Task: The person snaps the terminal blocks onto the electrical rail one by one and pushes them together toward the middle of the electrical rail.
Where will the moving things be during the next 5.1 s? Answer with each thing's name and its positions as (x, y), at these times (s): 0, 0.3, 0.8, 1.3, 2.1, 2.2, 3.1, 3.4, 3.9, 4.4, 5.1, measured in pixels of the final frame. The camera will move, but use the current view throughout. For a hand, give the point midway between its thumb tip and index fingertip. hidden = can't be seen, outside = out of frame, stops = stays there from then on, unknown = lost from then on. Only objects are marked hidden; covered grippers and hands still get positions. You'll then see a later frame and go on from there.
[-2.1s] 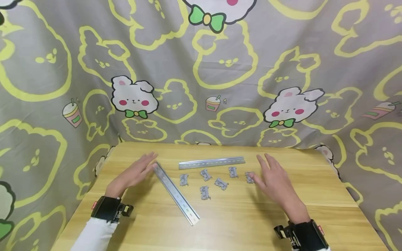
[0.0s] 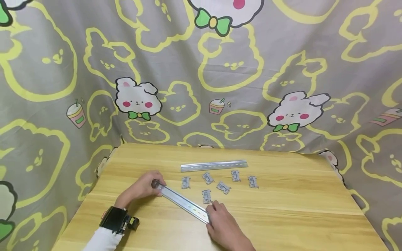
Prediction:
slotted metal DIN rail: (183, 202) (193, 207) (210, 211) (217, 210) stops
gray terminal block: (207, 197) (207, 197) (207, 197) (207, 197) (207, 197) (207, 197) (208, 191) (228, 192) (257, 205) (260, 210) (253, 209)
left hand: (162, 192) (168, 201) (182, 209) (188, 212) stops
right hand: (206, 220) (218, 222) (239, 219) (247, 216) (219, 200) (211, 198) (206, 190) (225, 193) (258, 205) (262, 211) (255, 212)

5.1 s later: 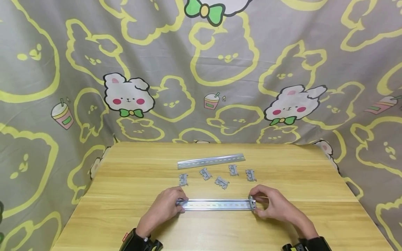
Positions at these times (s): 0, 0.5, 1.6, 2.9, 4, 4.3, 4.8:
gray terminal block: (252, 204) (239, 203) (217, 204) (210, 204) stops
right hand: (253, 206) (240, 206) (218, 206) (212, 204) (221, 186) stops

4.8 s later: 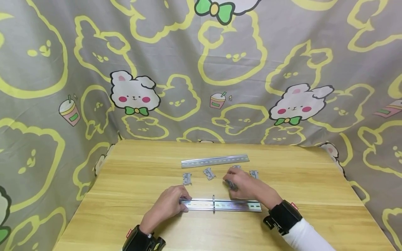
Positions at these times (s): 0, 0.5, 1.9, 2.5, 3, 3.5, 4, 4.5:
gray terminal block: (231, 184) (250, 192) (263, 205) (262, 205) (255, 205) (250, 205) (238, 204) (228, 204)
right hand: (228, 188) (247, 193) (264, 207) (264, 206) (257, 206) (251, 206) (239, 206) (228, 206)

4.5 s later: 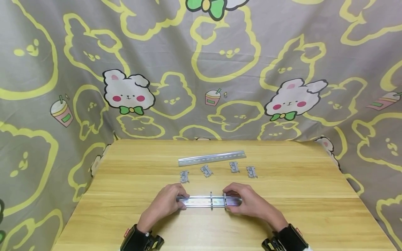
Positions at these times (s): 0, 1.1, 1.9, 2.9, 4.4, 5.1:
gray terminal block: (225, 201) (215, 201) stops
gray terminal block: (234, 167) (234, 167) (234, 168) (234, 173) (259, 202) (255, 201)
right hand: (225, 203) (216, 202) (232, 173) (232, 175) (261, 203) (257, 203)

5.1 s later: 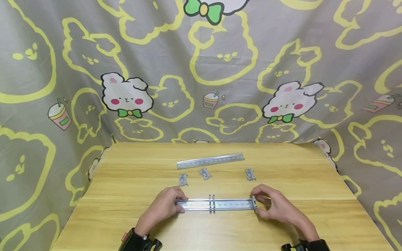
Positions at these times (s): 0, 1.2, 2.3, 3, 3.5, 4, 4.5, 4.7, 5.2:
slotted metal DIN rail: (216, 205) (216, 205) (216, 204) (216, 205) (216, 205) (214, 202) (214, 195) (214, 193) (213, 190)
gray terminal block: (210, 204) (210, 204) (210, 204) (210, 204) (210, 204) (209, 200) (209, 193) (209, 191) (210, 188)
gray terminal block: (214, 204) (214, 204) (214, 204) (212, 203) (212, 204) (211, 200) (211, 193) (211, 191) (211, 188)
gray terminal block: (254, 203) (234, 204) (216, 204) (214, 203) (214, 204) (213, 200) (213, 193) (212, 191) (213, 188)
left hand: (186, 208) (185, 208) (186, 208) (186, 207) (186, 207) (185, 204) (186, 197) (186, 196) (187, 192)
right hand: (256, 206) (235, 206) (217, 206) (214, 205) (228, 203) (241, 203) (239, 197) (240, 195) (239, 191)

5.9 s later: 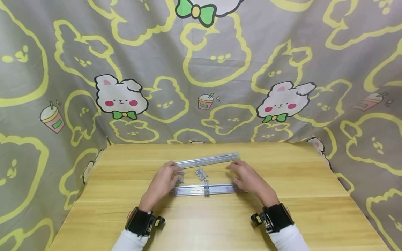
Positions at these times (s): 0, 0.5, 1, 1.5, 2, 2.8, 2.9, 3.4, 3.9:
slotted metal DIN rail: (206, 161) (206, 161) (206, 161) (210, 162) (214, 177) (217, 211) (216, 212) stops
left hand: (182, 176) (189, 166) (190, 164) (190, 163) (190, 179) (193, 214) (193, 215) (191, 217) (189, 217)
right hand: (230, 174) (226, 160) (226, 161) (231, 163) (238, 181) (241, 211) (241, 213) (237, 215) (236, 215)

